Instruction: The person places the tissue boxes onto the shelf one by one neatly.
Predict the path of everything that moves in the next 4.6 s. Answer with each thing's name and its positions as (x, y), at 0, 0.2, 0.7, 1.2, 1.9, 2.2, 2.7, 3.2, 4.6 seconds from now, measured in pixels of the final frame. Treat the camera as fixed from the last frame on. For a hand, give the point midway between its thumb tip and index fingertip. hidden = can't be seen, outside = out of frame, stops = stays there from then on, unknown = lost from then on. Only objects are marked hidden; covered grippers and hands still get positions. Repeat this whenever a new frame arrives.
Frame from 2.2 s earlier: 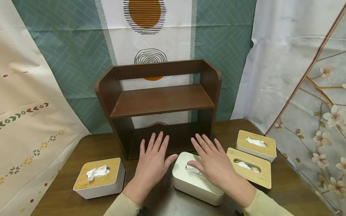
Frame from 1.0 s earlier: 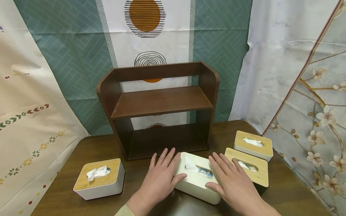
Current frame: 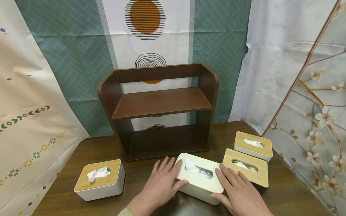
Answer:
cream plastic tissue box: (198, 178) (198, 178) (198, 178) (196, 175) (188, 166) (185, 159) (184, 151) (182, 147) (182, 145)
left hand: (183, 171) (184, 171) (184, 171) (181, 171) (173, 165) (171, 160) (170, 154) (169, 151) (168, 148)
right hand: (212, 183) (212, 184) (209, 183) (206, 181) (198, 168) (196, 161) (192, 152) (190, 145) (195, 145)

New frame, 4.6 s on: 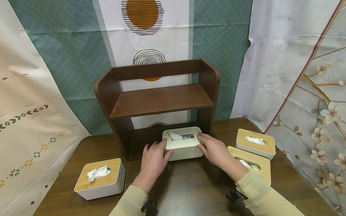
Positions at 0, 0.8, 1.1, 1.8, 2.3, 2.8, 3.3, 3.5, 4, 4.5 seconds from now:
cream plastic tissue box: (183, 143) (182, 138) (182, 137) stops
left hand: (168, 146) (168, 143) (168, 141) (168, 139) (169, 140) (169, 139) (166, 140) (164, 141) (152, 148) (139, 152)
right hand: (195, 143) (195, 138) (195, 136) (195, 134) (195, 134) (195, 134) (195, 134) (192, 136) (172, 148) (153, 157)

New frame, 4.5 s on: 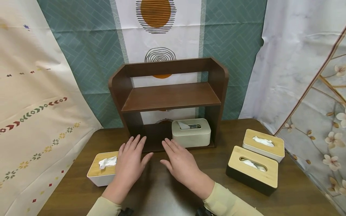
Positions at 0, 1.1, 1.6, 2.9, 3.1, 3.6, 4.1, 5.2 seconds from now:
white tissue box with bamboo lid: (109, 168) (109, 168) (109, 168) (111, 168) (111, 168) (111, 168) (113, 168) (122, 166)
left hand: (147, 146) (109, 157) (100, 162) (95, 167) (95, 167) (95, 168) (98, 169) (107, 168)
right hand: (160, 151) (131, 168) (126, 172) (121, 174) (121, 174) (117, 175) (119, 175) (127, 173)

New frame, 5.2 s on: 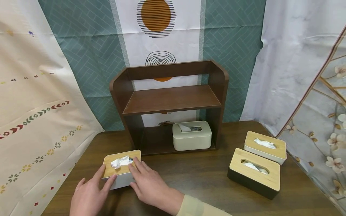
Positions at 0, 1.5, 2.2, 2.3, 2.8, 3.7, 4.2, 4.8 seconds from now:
white tissue box with bamboo lid: (123, 169) (149, 152) (154, 148) (155, 147) (155, 146) (154, 144) (154, 143) (154, 140)
left hand: (107, 170) (137, 153) (142, 149) (143, 148) (143, 148) (143, 148) (144, 151) (144, 148)
right hand: (128, 175) (154, 159) (158, 152) (158, 151) (158, 149) (162, 148) (164, 150) (164, 147)

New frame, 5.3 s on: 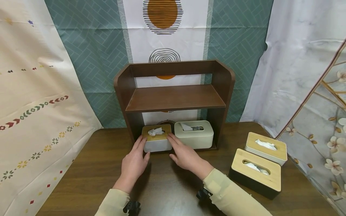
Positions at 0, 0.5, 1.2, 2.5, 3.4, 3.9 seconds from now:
left hand: (146, 146) (146, 146) (155, 145) (188, 147) (210, 151) (221, 154)
right hand: (167, 145) (166, 145) (175, 148) (215, 154) (242, 161) (255, 164)

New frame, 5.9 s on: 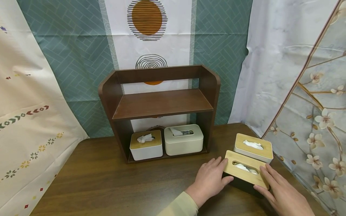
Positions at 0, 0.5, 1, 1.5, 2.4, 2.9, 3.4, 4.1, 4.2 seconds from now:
black tissue box with bamboo lid: (245, 173) (246, 173) (245, 173) (245, 173) (236, 165) (221, 158) (207, 150) (193, 126) (192, 122)
left hand: (229, 169) (229, 170) (229, 170) (229, 170) (219, 164) (204, 159) (189, 153) (174, 133) (172, 129)
right hand: (256, 177) (258, 179) (257, 180) (257, 180) (248, 170) (233, 161) (220, 152) (208, 127) (206, 123)

